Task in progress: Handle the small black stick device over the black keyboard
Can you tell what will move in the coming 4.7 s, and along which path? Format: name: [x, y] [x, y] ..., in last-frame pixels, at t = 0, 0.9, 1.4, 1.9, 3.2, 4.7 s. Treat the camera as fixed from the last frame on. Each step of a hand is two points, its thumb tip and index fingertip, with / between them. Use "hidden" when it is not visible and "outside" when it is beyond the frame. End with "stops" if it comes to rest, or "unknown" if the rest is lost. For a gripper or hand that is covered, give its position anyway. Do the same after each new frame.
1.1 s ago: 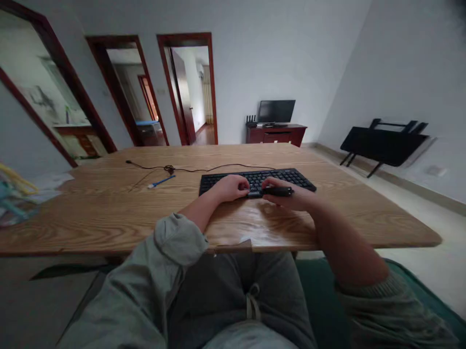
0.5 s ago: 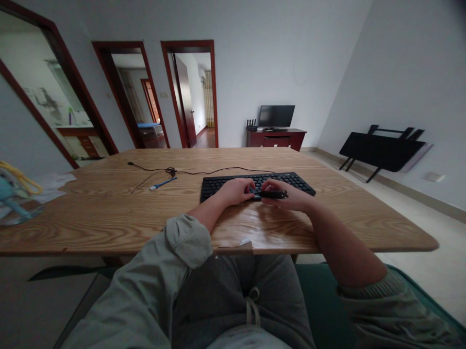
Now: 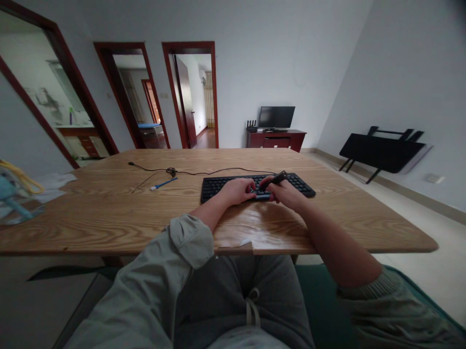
black stick-shaped tool: [275, 180] [271, 170] [263, 166] [257, 167] [292, 157] [241, 182]
left hand: [256, 196]/[254, 191] [235, 179]/[234, 179] [237, 182]/[237, 182] [237, 182]/[237, 182] [261, 194]/[259, 185] [232, 182]/[230, 177]
right hand: [267, 188]/[260, 186] [258, 170]/[264, 176] [253, 170]/[257, 175] [247, 171]/[252, 177] [278, 153]/[284, 162] [240, 187]/[233, 175]

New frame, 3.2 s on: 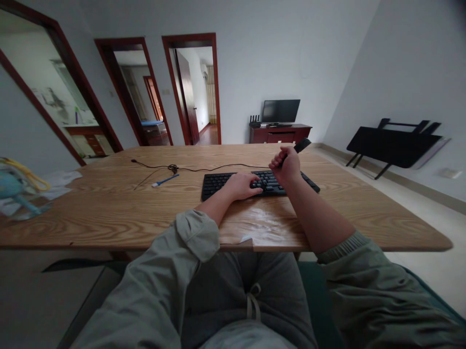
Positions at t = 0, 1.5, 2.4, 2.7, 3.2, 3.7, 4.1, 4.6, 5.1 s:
black stick-shaped tool: [294, 152] [241, 179] [320, 166] [343, 163] [303, 167] [314, 159] [332, 170] [332, 165] [323, 171]
black keyboard: [261, 184] [261, 184] [261, 184] [261, 184] [255, 181] [240, 183] stops
left hand: [262, 191]/[260, 182] [233, 179]/[231, 174] [210, 170]/[209, 169] [208, 170]/[207, 170] [211, 169]/[211, 171] [207, 171]/[206, 174] stops
right hand: [280, 149]/[285, 158] [241, 184]/[233, 172] unknown

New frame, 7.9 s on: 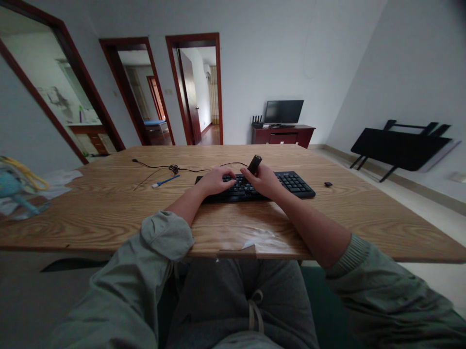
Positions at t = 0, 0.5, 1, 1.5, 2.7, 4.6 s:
black stick-shaped tool: [253, 167] [250, 172] [254, 175] [258, 179] [254, 172] [239, 163]
left hand: [235, 182]/[235, 180] [235, 183]/[235, 182] [233, 183]/[234, 182] [235, 189]/[237, 187] [239, 195]/[239, 191] [217, 178]/[217, 178]
right hand: [242, 170]/[250, 178] [239, 177]/[244, 183] [243, 179]/[249, 185] [245, 187]/[248, 187] [243, 179]/[245, 179] [229, 165]/[234, 172]

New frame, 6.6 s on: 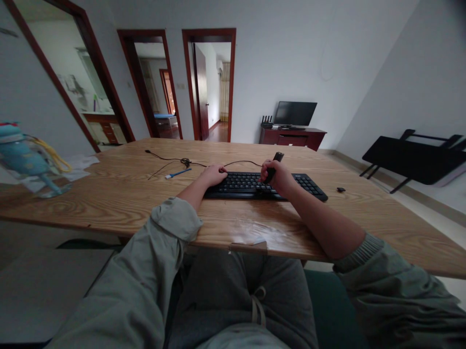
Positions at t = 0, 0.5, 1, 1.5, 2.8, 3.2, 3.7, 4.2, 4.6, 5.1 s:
black stick-shaped tool: [273, 168] [244, 164] [243, 168] [246, 167] [250, 168] [249, 169] [248, 169] [249, 168] [251, 166] [249, 169]
left hand: [226, 175]/[227, 174] [233, 182]/[234, 179] [234, 193]/[234, 193] [230, 187]/[228, 187] [234, 186]/[235, 182] [234, 185]/[234, 184] [234, 188]/[234, 186] [234, 187]/[233, 184] [232, 188]/[231, 186] [231, 191]/[232, 190]
right hand: [266, 165]/[267, 167] [242, 160]/[236, 162] [242, 164]/[234, 162] [238, 172]/[237, 172] [246, 166]/[244, 166] [245, 168]/[244, 167] [243, 169]/[243, 172] [243, 167]/[244, 174] [241, 172]/[243, 167] [242, 177]/[240, 169]

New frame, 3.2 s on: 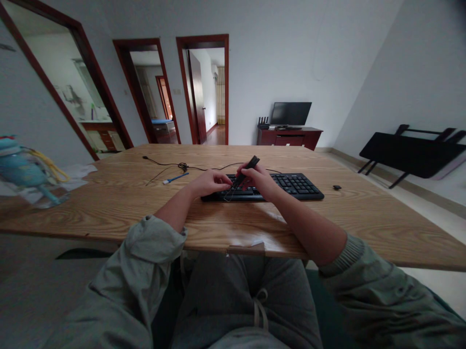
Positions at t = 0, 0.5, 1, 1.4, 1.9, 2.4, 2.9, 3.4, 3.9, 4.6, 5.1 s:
black stick-shaped tool: [245, 172] [244, 172] [245, 171] [247, 168] [245, 171] [237, 172] [225, 205] [242, 178] [244, 170] [227, 199] [216, 215]
left hand: [231, 188]/[231, 187] [231, 191]/[231, 188] [231, 190]/[231, 187] [230, 191]/[228, 189] [229, 194]/[230, 193] [229, 195]/[228, 195] [217, 182]/[217, 178] [215, 178]/[215, 178] stops
right hand: [241, 171]/[240, 170] [239, 172]/[239, 175] [239, 170]/[241, 176] [237, 174]/[239, 170] [239, 180]/[237, 172] [233, 180]/[231, 181] [220, 211]/[221, 206] [230, 184]/[232, 186] [233, 173]/[235, 176] [224, 203]/[225, 201] [215, 221]/[216, 214]

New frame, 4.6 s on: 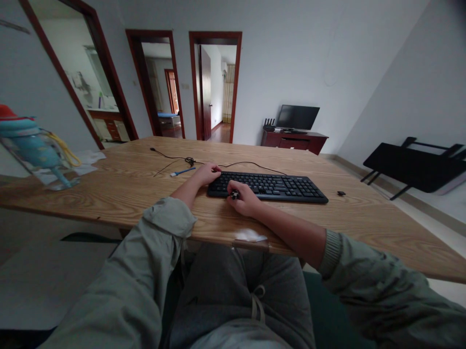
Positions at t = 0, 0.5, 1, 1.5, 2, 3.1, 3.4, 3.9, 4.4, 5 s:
black stick-shaped tool: [234, 195] [222, 210] [242, 203] [244, 207] [238, 208] [240, 213] [226, 202] [212, 182] [213, 182] [216, 184]
left hand: [220, 175]/[222, 174] [219, 176]/[222, 174] [220, 176]/[222, 175] [220, 176]/[222, 175] [220, 175]/[222, 174] [235, 203]/[242, 200] [231, 201]/[238, 197] [227, 182]/[229, 178] [226, 179]/[229, 173] [230, 185]/[234, 178]
right hand: [231, 199]/[232, 197] [221, 215]/[223, 209] [243, 207]/[236, 197] [246, 204]/[239, 196] [241, 205]/[235, 197] [259, 194]/[257, 193] [268, 187]/[266, 188] [263, 189]/[259, 187] [259, 194]/[258, 192] [257, 192]/[256, 189]

